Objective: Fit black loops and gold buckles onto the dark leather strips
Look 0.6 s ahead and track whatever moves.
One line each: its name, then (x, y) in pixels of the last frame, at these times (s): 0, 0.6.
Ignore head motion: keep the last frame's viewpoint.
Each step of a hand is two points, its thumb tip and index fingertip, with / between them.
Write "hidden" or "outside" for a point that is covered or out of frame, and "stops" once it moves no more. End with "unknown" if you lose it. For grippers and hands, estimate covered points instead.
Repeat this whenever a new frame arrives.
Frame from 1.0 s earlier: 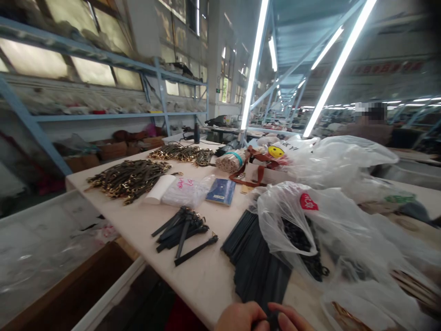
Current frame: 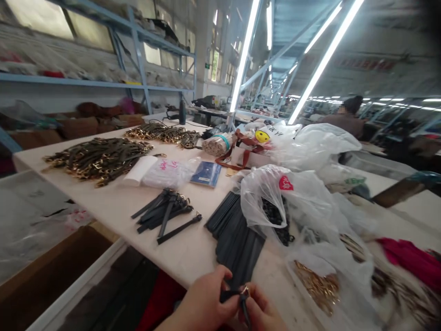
dark leather strip with gold buckle: (233, 295) (247, 304)
left hand: (238, 296)/(234, 279) (248, 316)/(250, 298)

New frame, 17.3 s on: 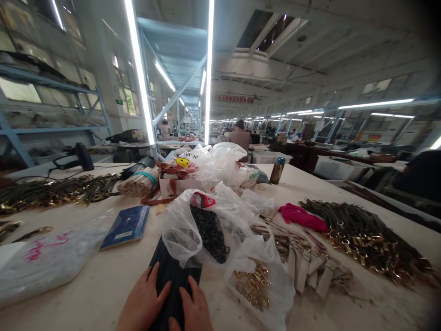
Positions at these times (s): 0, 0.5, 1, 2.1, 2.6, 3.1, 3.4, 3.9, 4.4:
pile of dark leather strips: (172, 283) (161, 281) (147, 291) (144, 309) stops
left hand: (167, 281)/(155, 265) (150, 300)/(142, 279) (166, 329)/(176, 291) outside outside outside outside outside outside
right hand: (169, 328)/(179, 291) (208, 273)/(201, 269) (196, 242)/(195, 235) unknown

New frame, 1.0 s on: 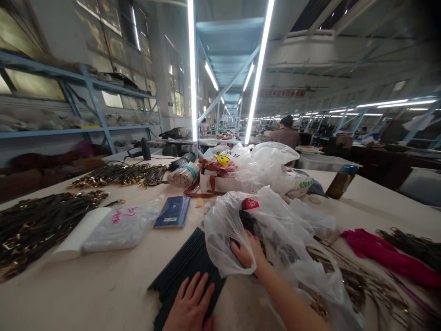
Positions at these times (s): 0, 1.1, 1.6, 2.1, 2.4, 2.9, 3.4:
pile of dark leather strips: (189, 276) (188, 292) stops
left hand: (206, 321)/(216, 287) (206, 327)/(202, 329) outside outside/(205, 330) (186, 328)/outside outside outside

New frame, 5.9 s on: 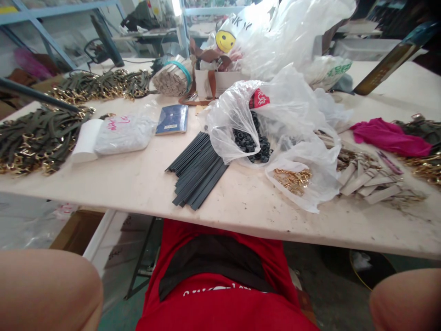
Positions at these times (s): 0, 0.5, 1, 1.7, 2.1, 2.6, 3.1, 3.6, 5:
dark leather strip: hidden hidden (214, 206) (214, 215) (211, 219) (210, 228) (223, 201) (231, 205) (235, 210)
small black loop: hidden hidden hidden (236, 185) (238, 187) (240, 188) (241, 193) (241, 196) hidden

